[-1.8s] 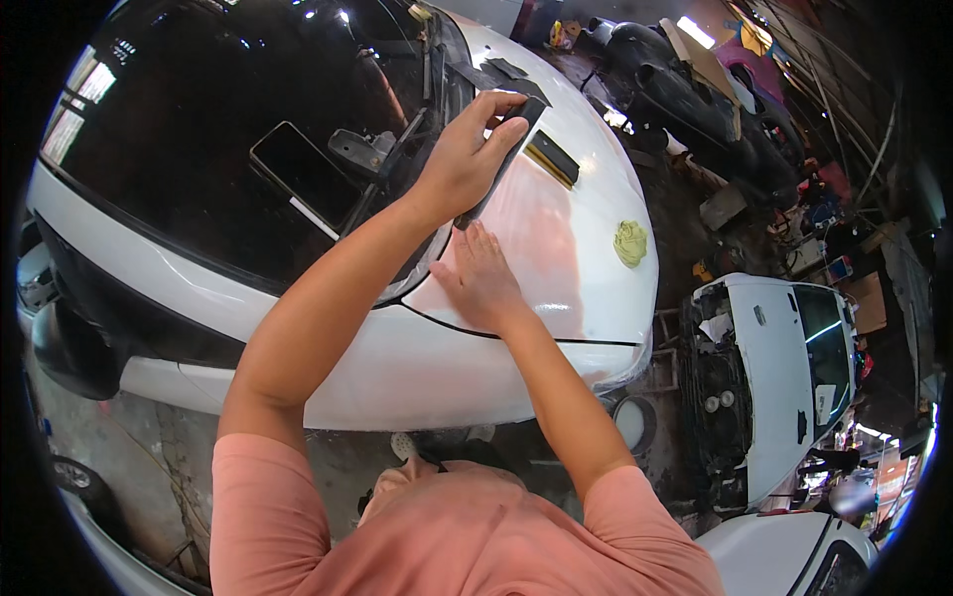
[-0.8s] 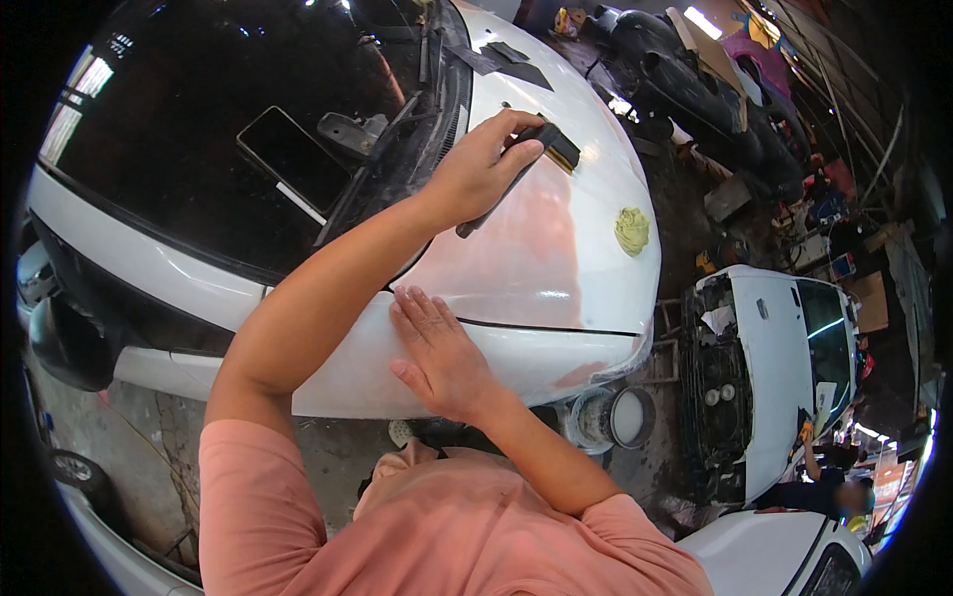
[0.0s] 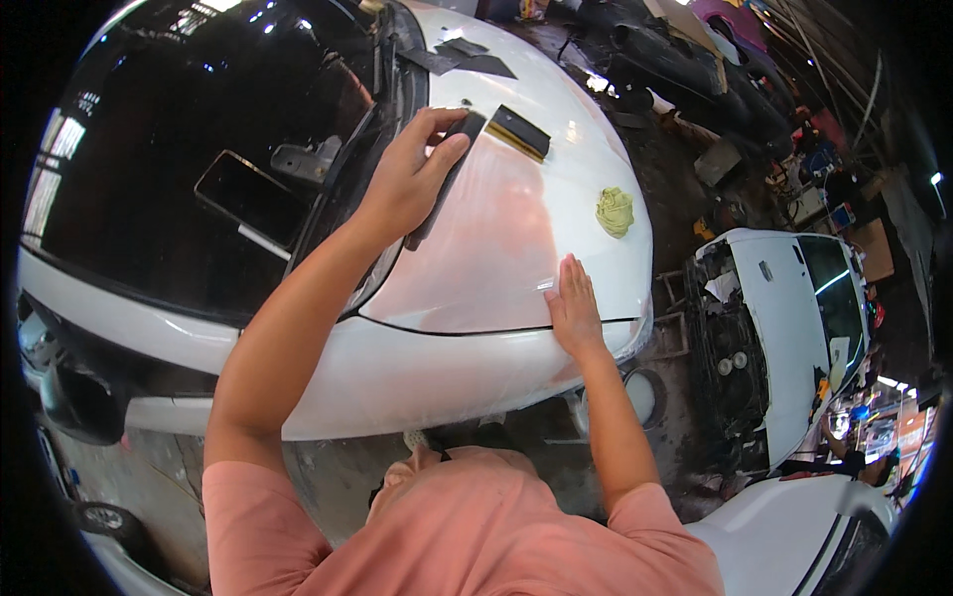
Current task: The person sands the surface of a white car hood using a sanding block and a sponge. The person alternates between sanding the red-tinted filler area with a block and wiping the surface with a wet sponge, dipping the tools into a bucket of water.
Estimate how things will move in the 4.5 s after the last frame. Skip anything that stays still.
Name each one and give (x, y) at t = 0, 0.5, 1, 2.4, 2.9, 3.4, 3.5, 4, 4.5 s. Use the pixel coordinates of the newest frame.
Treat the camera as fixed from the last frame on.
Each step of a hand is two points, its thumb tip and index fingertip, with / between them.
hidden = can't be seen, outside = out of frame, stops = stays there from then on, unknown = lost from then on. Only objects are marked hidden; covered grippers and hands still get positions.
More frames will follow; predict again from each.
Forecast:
left hand: (461, 141)/(461, 119) (448, 133)/(450, 112) (435, 135)/(440, 114) (451, 143)/(453, 124) (458, 158)/(457, 137) (445, 161)/(445, 140) (441, 158)/(442, 138) stops
right hand: (546, 293)/(566, 260) (512, 216)/(549, 211) (425, 261)/(462, 226) (444, 218)/(472, 187) (492, 213)/(514, 188) unknown

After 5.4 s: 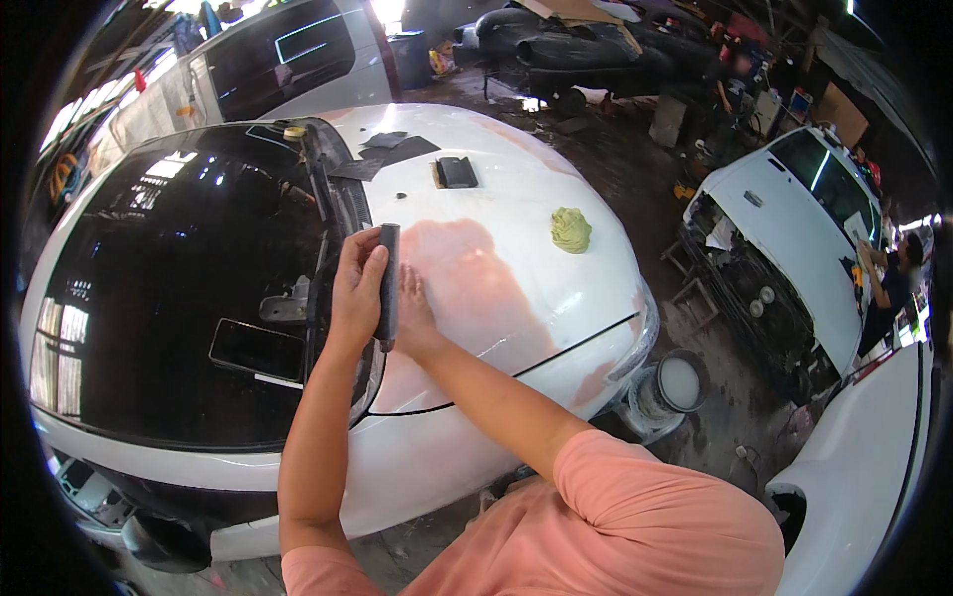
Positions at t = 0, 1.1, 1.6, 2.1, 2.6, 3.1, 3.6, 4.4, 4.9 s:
long black and yellow sanding block: (389, 286) (420, 273) (644, 285) (655, 364) (657, 411) (685, 409) (705, 330) (443, 222) (468, 213)
crumpled light green sponge cloth: (570, 229) (570, 229) (582, 228) (562, 236) (652, 310) (664, 323) (676, 336) (461, 311) (464, 307)
left hand: (378, 249)/(379, 232) (418, 250)/(387, 224) (593, 238)/(565, 216) (575, 253)/(570, 231) (651, 317)/(661, 306) (646, 416)/(646, 416) (673, 349)/(678, 338) (466, 359)/(469, 314) (478, 351)/(471, 314)
right hand: (379, 324)/(395, 272) (475, 316)/(488, 269) (643, 298)/(655, 278) (649, 406)/(646, 412) (655, 407)/(652, 414) (686, 408)/(682, 414) (701, 332)/(704, 333) (445, 233)/(444, 219) (461, 223)/(462, 214)

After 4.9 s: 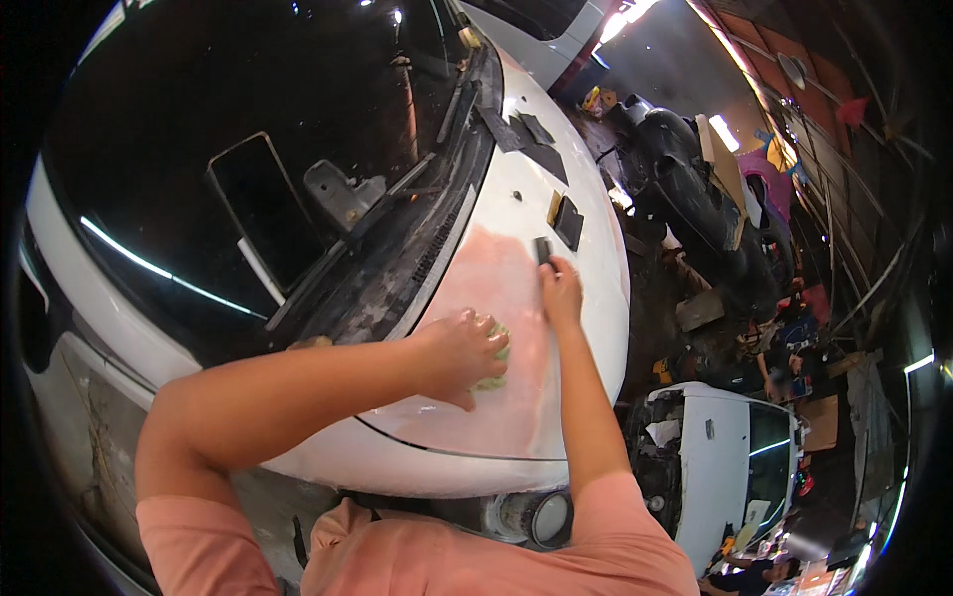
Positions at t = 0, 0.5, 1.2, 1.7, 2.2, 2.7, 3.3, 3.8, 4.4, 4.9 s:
long black and yellow sanding block: (545, 265) (512, 272) (560, 297) (493, 297) (531, 270) (501, 275) (481, 278) (521, 388) (584, 495) (530, 525)
crumpled light green sponge cloth: (490, 356) (482, 359) (479, 367) (457, 359) (468, 368) (466, 377) (466, 379) (470, 374) (461, 302) (461, 302)
left hand: (466, 404)/(486, 365) (462, 405)/(484, 365) (479, 404)/(488, 370) (468, 393)/(474, 371) (475, 400)/(482, 380) (463, 398)/(470, 374) (459, 400)/(464, 370) (459, 389)/(467, 361) (566, 353)/(571, 327) (500, 387)/(507, 362)
right hand: (533, 268)/(539, 260) (521, 276)/(525, 261) (543, 292)/(549, 285) (503, 298)/(510, 287) (527, 285)/(534, 274) (511, 289)/(516, 277) (494, 289)/(498, 274) (522, 403)/(523, 381) (578, 499)/(581, 493) (535, 519)/(534, 523)

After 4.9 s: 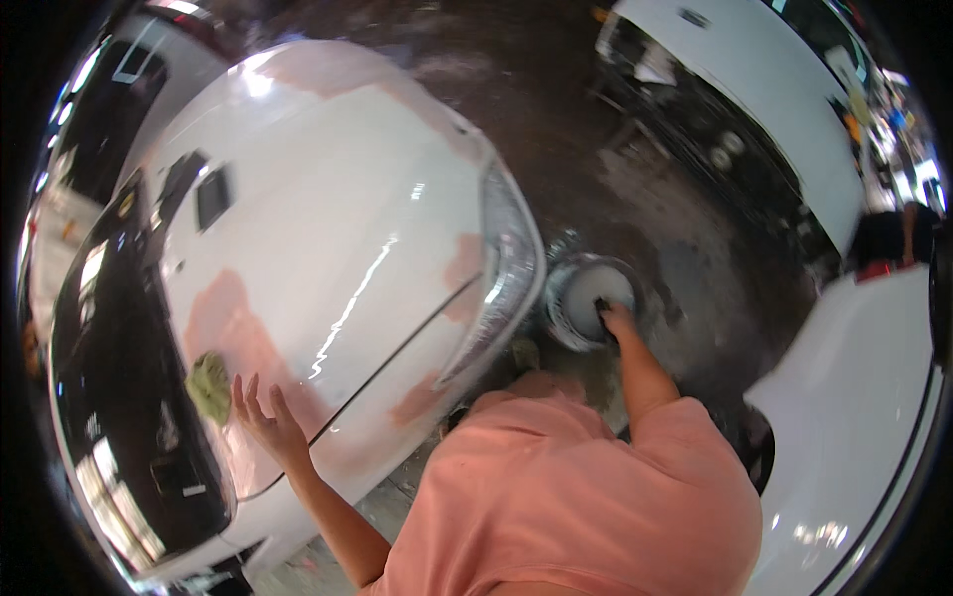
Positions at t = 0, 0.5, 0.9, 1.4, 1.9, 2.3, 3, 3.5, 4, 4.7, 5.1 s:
short sanding block with black sandpaper: (213, 197) (213, 197) (224, 194) (197, 306) (239, 343) (242, 338) (222, 340) (234, 259) (609, 328) (543, 297) (481, 268)
crumpled light green sponge cloth: (210, 387) (210, 387) (210, 387) (210, 387) (210, 387) (209, 384) (186, 320) (211, 365) (317, 266) (312, 367) (254, 406)
left hand: (274, 390)/(255, 377) (254, 454)/(217, 453) (260, 442)/(219, 440) (252, 438)/(211, 439) (248, 327)/(250, 323) (218, 352)/(208, 356) (191, 312)/(181, 299) (212, 356)/(199, 335) (325, 267)/(321, 249) (324, 369)/(306, 344) (268, 407)/(247, 392)
right hand: (600, 308)/(609, 307) (295, 197)/(298, 178) (223, 187)/(241, 167) (205, 299)/(196, 266) (270, 334)/(230, 298) (265, 336)/(247, 307) (239, 320)/(230, 312) (287, 239)/(283, 213) (615, 314)/(621, 302) (591, 304)/(595, 300) (501, 273)/(495, 246)

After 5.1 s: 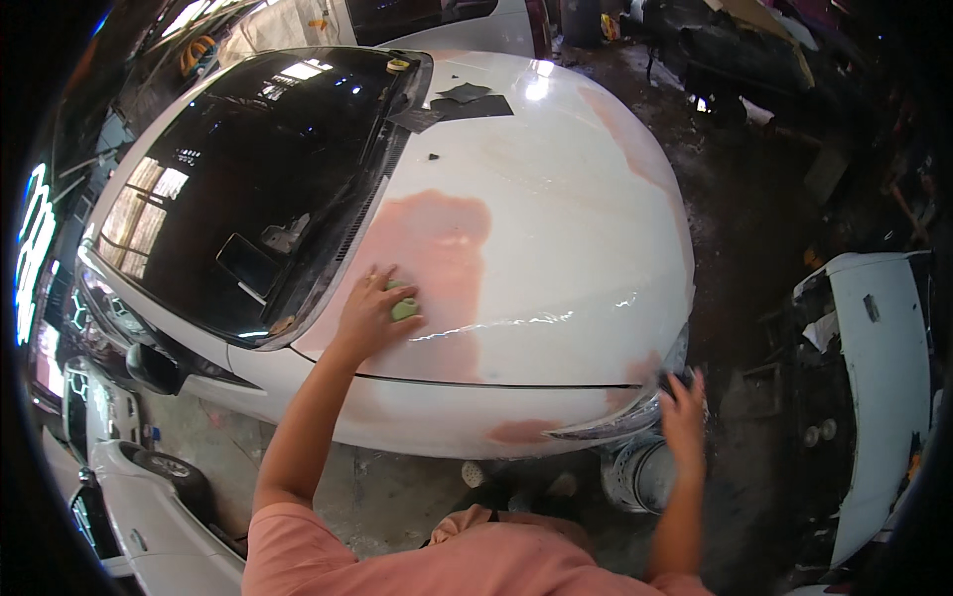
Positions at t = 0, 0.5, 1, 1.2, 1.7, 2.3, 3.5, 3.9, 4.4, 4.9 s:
short sanding block with black sandpaper: (673, 384) (425, 228) (423, 204) (400, 237) (392, 245) (445, 170) (488, 164) (474, 233) (492, 251) (490, 248)
crumpled light green sponge cloth: (399, 304) (377, 277) (398, 341) (390, 345) (390, 345) (397, 331) (388, 309) (384, 318) stops
left hand: (417, 319)/(412, 291) (380, 293)/(386, 274) (398, 355)/(410, 333) (395, 358)/(405, 340) (395, 361)/(406, 340) (395, 347)/(407, 326) (388, 324)/(392, 298) stops
right hand: (659, 398)/(669, 377) (427, 249)/(422, 227) (428, 225)/(420, 211) (409, 243)/(396, 231) (401, 244)/(387, 234) (443, 190)/(441, 181) (488, 186)/(485, 171) (480, 250)/(471, 230) (495, 267)/(488, 246) (493, 266)/(489, 243)

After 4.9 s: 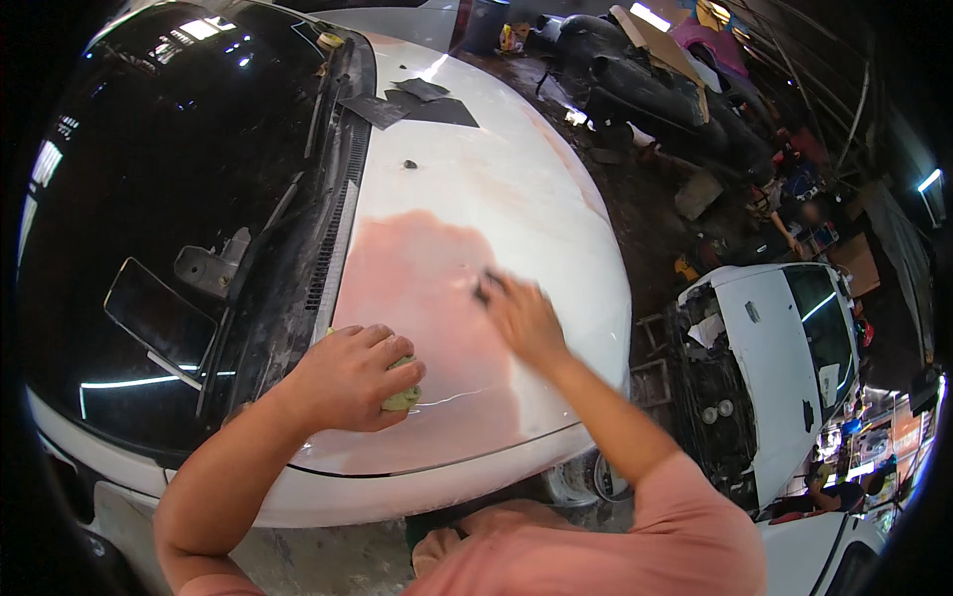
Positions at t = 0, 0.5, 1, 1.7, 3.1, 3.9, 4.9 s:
short sanding block with black sandpaper: (488, 289) (460, 328) (447, 347) (417, 235) (391, 309) (326, 415) (415, 408)
crumpled light green sponge cloth: (398, 386) (390, 376) (366, 384) (383, 369) (371, 270) (385, 306) (375, 290)
left hand: (400, 406)/(413, 375) (391, 394)/(408, 361) (366, 394)/(386, 359) (383, 364)/(408, 339) (399, 282)/(383, 261) (386, 322)/(379, 293) (364, 304)/(355, 278)
right hand: (493, 310)/(487, 284) (469, 351)/(455, 321) (443, 373)/(434, 343) (414, 253)/(405, 238) (387, 344)/(372, 316) (339, 438)/(312, 407) (438, 418)/(402, 421)

